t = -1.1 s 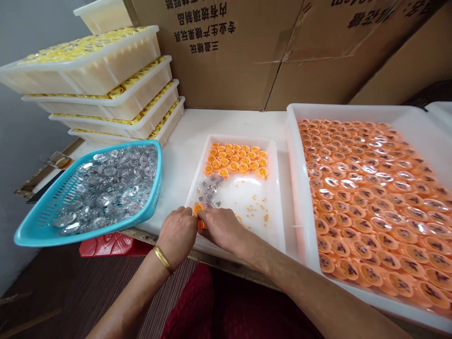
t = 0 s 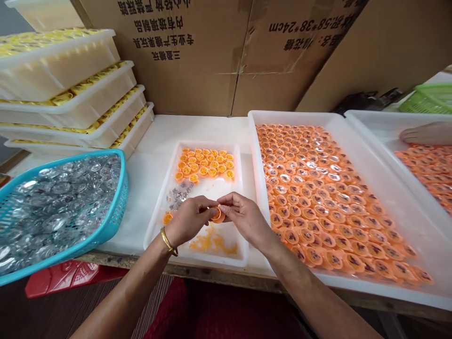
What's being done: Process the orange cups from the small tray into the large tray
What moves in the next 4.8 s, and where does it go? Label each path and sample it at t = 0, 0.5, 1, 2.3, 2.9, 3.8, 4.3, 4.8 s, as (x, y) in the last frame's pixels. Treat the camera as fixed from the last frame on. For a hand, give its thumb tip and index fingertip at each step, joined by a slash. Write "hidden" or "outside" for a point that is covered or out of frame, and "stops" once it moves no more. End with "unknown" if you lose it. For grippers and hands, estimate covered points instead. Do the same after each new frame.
clear plastic lid: hidden hidden hidden (194, 219) (199, 214) (209, 206) (220, 207) (220, 208)
left hand: (218, 210)/(225, 210) (210, 205)/(218, 201) (210, 208)/(217, 205) (189, 216)/(190, 220) (213, 210)/(219, 204) (210, 203)/(207, 201) (223, 204)/(218, 203) (222, 205)/(217, 202)
right hand: (220, 205)/(218, 203) (228, 202)/(221, 200) (232, 203)/(225, 202) (223, 213)/(220, 213) (223, 209)/(221, 209) (226, 206)/(223, 204) (223, 205)/(223, 204) (220, 206)/(220, 203)

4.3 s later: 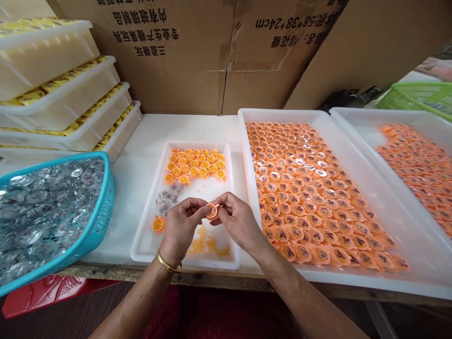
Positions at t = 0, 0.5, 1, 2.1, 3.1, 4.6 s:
orange plastic cup: (158, 224) (158, 224) (158, 224) (158, 224) (183, 226) (210, 214)
left hand: (213, 206)/(208, 205) (211, 208)/(207, 204) (214, 215)/(208, 219) (157, 204)/(161, 203) (179, 229)/(186, 223) (183, 212)/(180, 214)
right hand: (213, 207)/(213, 206) (209, 209)/(209, 205) (211, 212)/(210, 205) (280, 206)/(276, 200) (184, 219)/(180, 219) (211, 206)/(212, 209)

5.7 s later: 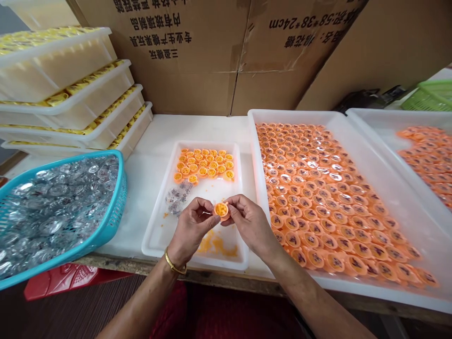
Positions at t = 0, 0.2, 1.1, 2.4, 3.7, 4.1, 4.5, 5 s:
orange plastic cup: (221, 210) (223, 209) (224, 212) (241, 215) hidden hidden hidden hidden
orange plastic cup: (193, 179) (193, 179) (193, 179) (193, 179) (193, 179) (192, 179) (197, 193) (202, 214)
clear plastic lid: (211, 214) (214, 213) (223, 211) (237, 214) hidden hidden hidden hidden
left hand: (221, 215)/(213, 210) (221, 213)/(214, 210) (222, 208)/(220, 206) (221, 208)/(222, 206) (169, 216)/(173, 218) (170, 215)/(177, 212) (169, 215)/(176, 212) (193, 206)/(196, 204)
right hand: (226, 204)/(224, 206) (227, 203)/(225, 205) (228, 204)/(224, 206) (245, 206)/(245, 200) (201, 218)/(197, 211) (196, 183)/(194, 178) (199, 196)/(198, 189) (201, 219)/(203, 211)

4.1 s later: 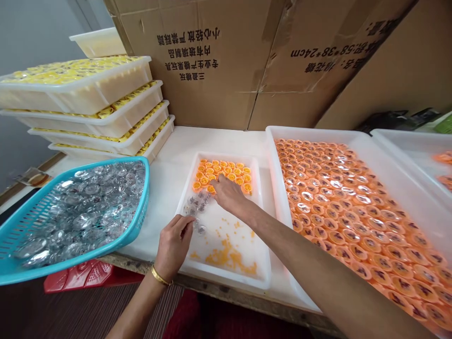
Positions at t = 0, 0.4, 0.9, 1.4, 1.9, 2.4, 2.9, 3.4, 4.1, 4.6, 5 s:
orange plastic cup: (211, 189) (215, 204) (223, 225) (231, 217) (232, 214) (234, 213) (233, 212) (235, 210) stops
clear plastic lid: hidden hidden hidden hidden (223, 220) (219, 216) (213, 211) (219, 207) (223, 216) stops
left hand: (192, 222)/(198, 220) (191, 223)/(197, 220) (215, 216)/(217, 214) (230, 222)/(228, 210) (224, 221)/(221, 219) (222, 221)/(222, 219) (211, 209)/(211, 205) (224, 212)/(220, 202) (224, 215)/(224, 215) (224, 218)/(230, 218) (225, 217)/(228, 217)
right hand: (215, 193)/(213, 188) (218, 207)/(216, 200) (223, 230)/(225, 222) (230, 223)/(229, 212) (231, 220)/(230, 207) (231, 217)/(232, 206) (232, 218)/(230, 205) (235, 214)/(233, 203) stops

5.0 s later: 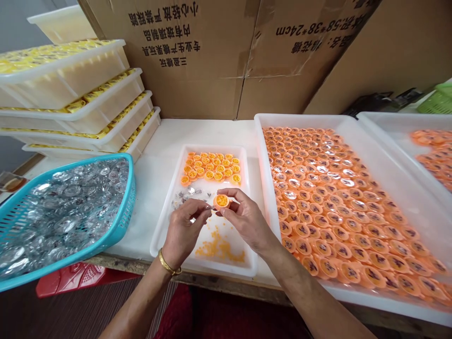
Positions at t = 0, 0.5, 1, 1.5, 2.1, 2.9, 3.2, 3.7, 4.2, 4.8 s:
orange plastic cup: (221, 202) (220, 204) (218, 209) (219, 208) (222, 206) (234, 208) (233, 210) (252, 216) (234, 219) (228, 218)
clear plastic lid: (210, 207) (211, 208) (218, 209) (219, 207) (222, 205) (234, 206) (234, 208) (252, 215) (234, 220) (227, 219)
left hand: (210, 210)/(213, 209) (211, 206)/(214, 195) (220, 204)/(219, 202) (220, 204)/(219, 205) (223, 204)/(219, 211) (231, 212)/(228, 201) (231, 215)/(228, 206) (248, 228)/(241, 207) (233, 223)/(238, 212) (227, 224)/(236, 213)
right hand: (218, 206)/(219, 194) (218, 210)/(216, 198) (219, 216)/(213, 207) (221, 215)/(213, 205) (222, 207)/(218, 198) (234, 216)/(231, 201) (234, 216)/(230, 202) (253, 221)/(246, 204) (242, 220)/(234, 205) (236, 219)/(227, 203)

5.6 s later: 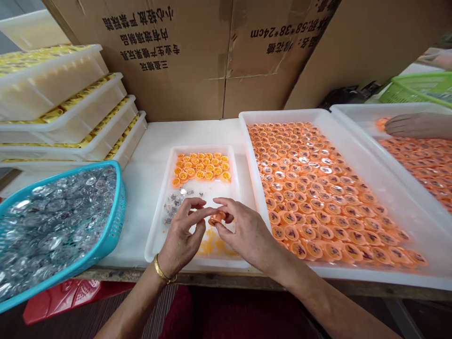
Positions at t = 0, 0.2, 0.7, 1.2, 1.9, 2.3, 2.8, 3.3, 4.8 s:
orange plastic cup: (218, 217) (216, 211) (298, 195) (283, 204) hidden hidden hidden hidden hidden
orange plastic cup: (225, 177) (225, 177) (225, 177) (225, 177) (225, 177) (225, 176) (216, 201) (203, 217) (209, 206)
clear plastic lid: (218, 217) (216, 210) (298, 195) (283, 204) hidden hidden hidden hidden hidden
clear plastic lid: hidden hidden hidden hidden hidden hidden (183, 221) (191, 219) (204, 206)
left hand: (201, 218)/(218, 210) (192, 216)/(206, 212) (190, 221)/(195, 218) (194, 217)/(202, 217) (181, 223)/(182, 230) (182, 219)/(182, 217) (186, 222)/(188, 222) (192, 218)/(194, 215) (206, 201)/(202, 201)
right hand: (218, 220)/(211, 201) (219, 218)/(213, 197) (298, 191)/(294, 185) (287, 201)/(278, 199) (223, 193)/(218, 186) (221, 179)/(225, 175) (216, 201)/(215, 199) (201, 221)/(196, 216) (208, 212)/(201, 201)

